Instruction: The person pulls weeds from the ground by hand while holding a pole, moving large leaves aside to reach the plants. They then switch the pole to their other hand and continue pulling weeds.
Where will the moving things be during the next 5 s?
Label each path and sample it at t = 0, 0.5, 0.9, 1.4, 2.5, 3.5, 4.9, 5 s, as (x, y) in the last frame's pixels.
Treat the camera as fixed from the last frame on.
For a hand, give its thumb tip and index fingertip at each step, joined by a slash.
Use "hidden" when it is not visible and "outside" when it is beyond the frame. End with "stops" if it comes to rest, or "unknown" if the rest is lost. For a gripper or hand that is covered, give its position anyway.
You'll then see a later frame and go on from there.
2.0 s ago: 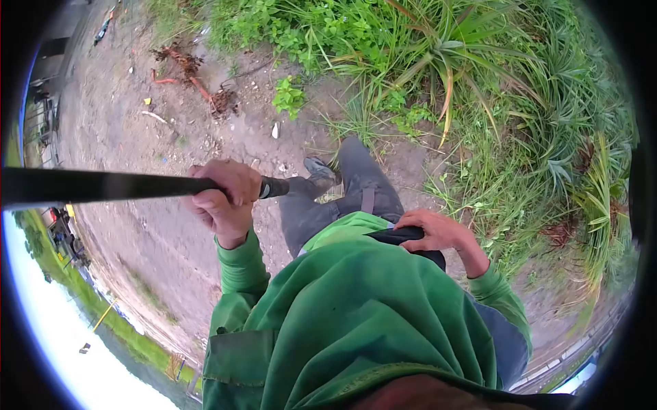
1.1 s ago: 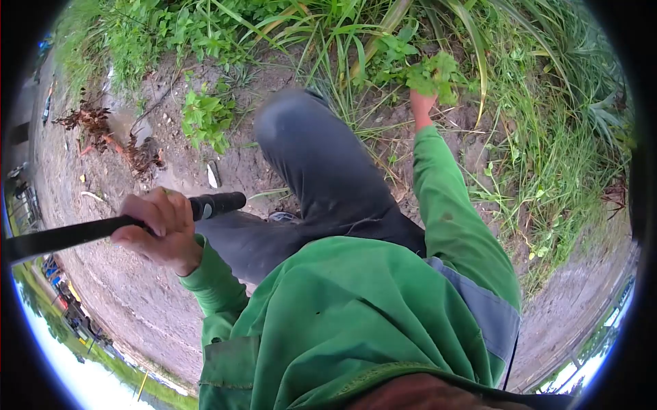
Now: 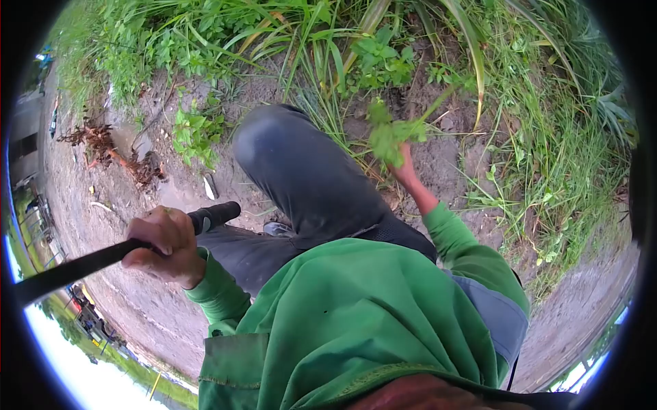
black pole: (121, 251) (119, 259) (122, 271) (129, 281) (131, 274) (133, 282) (137, 285) (138, 283)
light green leafy weed: (393, 133) (427, 186) (478, 147) hidden hidden hidden hidden hidden
dark green broadleaf weed: (382, 59) (382, 59) (382, 59) (359, 51) (365, 109) (340, 113) stops
small weed sprig: (445, 75) (445, 75) (445, 75) (445, 75) (445, 75) (445, 75) (429, 85) (403, 84)
left hand: (122, 269)/(162, 246) (124, 274)/(159, 252) (123, 288)/(160, 263) (132, 296)/(165, 270) (134, 290)/(167, 264) (136, 296)/(166, 271) stops
right hand: (390, 148)/(391, 144) (429, 200)/(432, 194) (471, 144)/(487, 151) (369, 72)/(369, 62) (368, 156)/(371, 140) (372, 129)/(373, 127) (405, 86)/(409, 87) (399, 94)/(406, 94)

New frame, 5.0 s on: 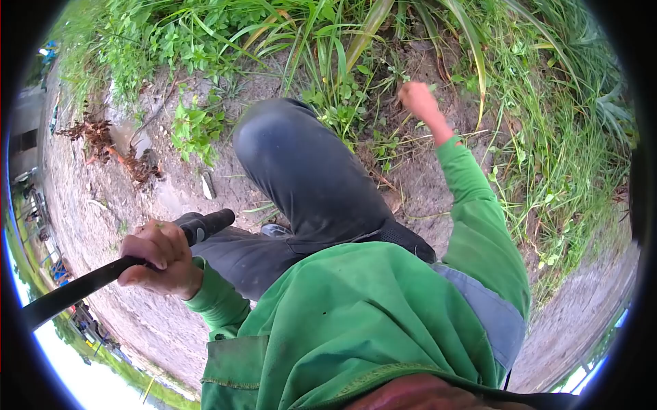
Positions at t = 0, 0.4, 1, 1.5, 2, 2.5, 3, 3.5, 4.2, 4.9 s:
black pole: (121, 266) (125, 263) (117, 259) (115, 251) (111, 226) (111, 225) (111, 248) (108, 253) (105, 238) (109, 257)
long grass clump: hidden hidden hidden (346, 11) (349, 5) (352, 1) (361, 2) outside (396, 3) (452, 102)
left hand: (119, 285)/(157, 259) (124, 279)/(161, 256) (117, 273)/(153, 251) (112, 269)/(148, 246) (107, 237)/(146, 224) (107, 237)/(147, 227) (109, 262)/(145, 245) (112, 264)/(150, 251) (110, 245)/(147, 232) (115, 268)/(149, 250)
right hand: (402, 92)/(409, 93) (456, 83)/(458, 83) (369, 50)/(376, 37) (345, 22)/(353, 12) (342, 7)/(344, 7) (339, 1)/(340, 3) (354, 18)/(356, 20) (356, 18)/(363, 23) (371, 36)/(366, 41) (454, 160)/(456, 167)

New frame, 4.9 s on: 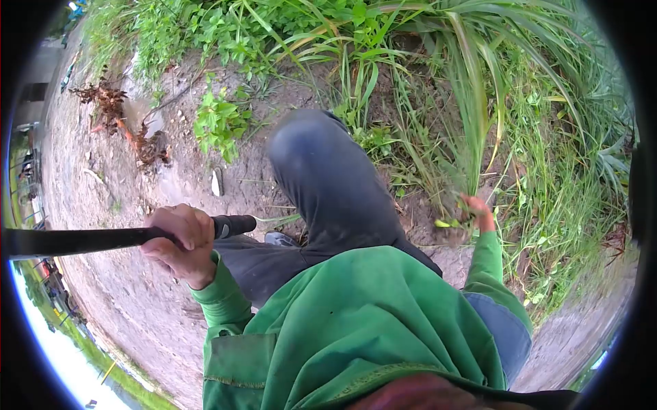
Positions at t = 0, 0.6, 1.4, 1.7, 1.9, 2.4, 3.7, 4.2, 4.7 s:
black pole: (131, 238) (144, 249) (147, 264) (141, 269) (134, 277) (130, 299) (100, 284) (73, 274) (80, 204)
long grass clump: (472, 143) (443, 130) (443, 130) hidden hidden hidden hidden hidden hidden
broad-bladed grass tuft: (359, 61) (360, 62) (383, 111) (434, 135) (405, 107) hidden hidden hidden hidden
bushy bright green weed: (220, 124) (220, 124) (220, 124) (220, 124) (220, 124) (218, 126) (217, 103) stops
left hand: (141, 253)/(182, 238) (159, 264)/(201, 245) (161, 277)/(198, 252) (154, 280)/(188, 257) (146, 289)/(183, 266) (128, 310)/(163, 285) (103, 290)/(131, 277) (73, 280)/(103, 270) (77, 203)/(109, 195)
right hand: (463, 196)/(463, 202) (367, 80)/(382, 58) (388, 140)/(388, 147) (434, 165)/(440, 170) (409, 135)/(423, 122) (233, 130)/(224, 105) (240, 98)/(255, 73) (236, 89)/(239, 78) (257, 64)/(256, 61)

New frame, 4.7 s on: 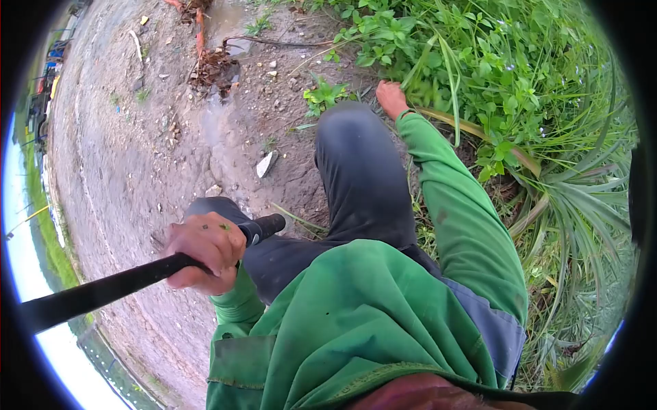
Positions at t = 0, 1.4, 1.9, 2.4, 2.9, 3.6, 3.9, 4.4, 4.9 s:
black pole: (159, 271) (198, 283) (208, 288) (218, 275) (202, 249) (204, 244) (204, 255) (199, 257) (199, 212)
low broadleaf weed: (382, 37) (382, 37) (382, 37) (382, 37) (382, 37) (382, 37) (382, 37) (370, 33) (379, 56)
left hand: (165, 289)/(216, 267) (210, 309)/(252, 272) (226, 315)/(264, 275) (236, 298)/(270, 264) (207, 268)/(251, 246) (213, 262)/(254, 242) (214, 273)/(254, 250) (202, 275)/(245, 251) (199, 229)/(242, 221)
right hand: (387, 92)/(388, 87) (397, 152)/(401, 137) (422, 38)/(435, 40) (405, 95)/(418, 84) (389, 56)/(399, 51) (415, 60)/(408, 61) (410, 72)/(411, 70) (372, 45)/(376, 41) (381, 45)/(384, 49)

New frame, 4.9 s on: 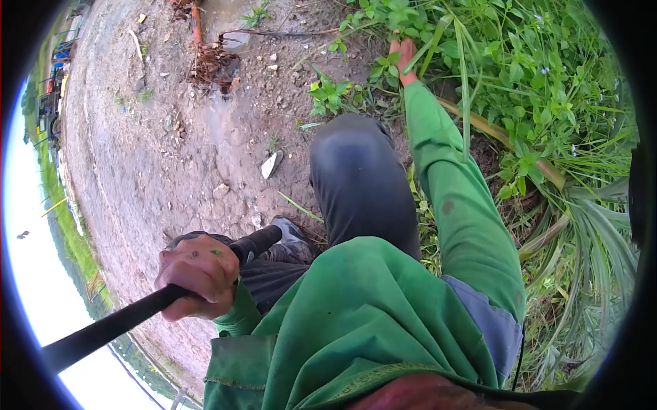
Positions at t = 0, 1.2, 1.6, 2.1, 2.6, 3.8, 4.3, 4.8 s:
black pole: (162, 298) (170, 307) (173, 321) (167, 307) (169, 314) (168, 321) (169, 309) (171, 307)
low broadleaf weed: (390, 46) (390, 84) hidden hidden hidden hidden hidden hidden
left hand: (162, 321)/(207, 294) (175, 327)/(220, 301) (178, 340)/(219, 310) (170, 326)/(213, 299) (173, 331)/(213, 304) (173, 338)/(211, 311) (173, 327)/(213, 301) (170, 327)/(211, 301)
right hand: (391, 33)/(395, 37) (365, 129)/(365, 127) (381, 53)/(378, 42) (398, 41)/(403, 36) (392, 45)/(395, 49) (404, 56)/(407, 44) (430, 50)/(431, 44) (422, 54)/(426, 55)

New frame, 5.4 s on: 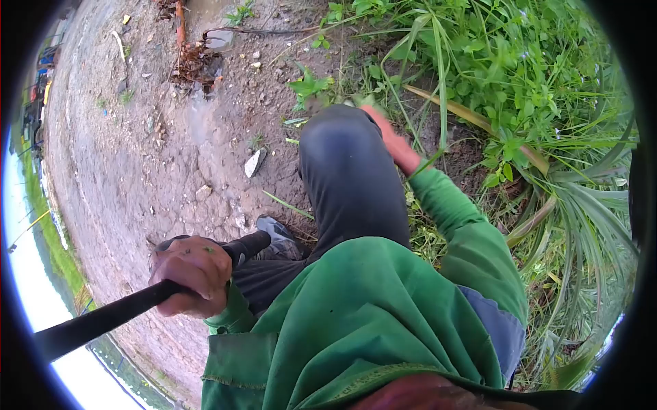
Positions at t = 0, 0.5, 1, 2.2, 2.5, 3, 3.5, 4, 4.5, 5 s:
black pole: (156, 294) (155, 306) (158, 300) (169, 310) (172, 312) (170, 316) (157, 307) (161, 334) (181, 353) (207, 366)
tall sedge stalk: (429, 36) (429, 36) (429, 36) (429, 36) (429, 36) (429, 36) (423, 54) (387, 97) (416, 68) (416, 68)
right hand: (357, 121)/(359, 121) (406, 45)/(408, 37) (419, 49)/(420, 49) (443, 61)/(445, 59) (444, 63)/(446, 64) (435, 74)/(438, 74) (425, 69)/(427, 68) (358, 159)/(358, 146) (486, 166)/(503, 170) (499, 151)/(505, 150)

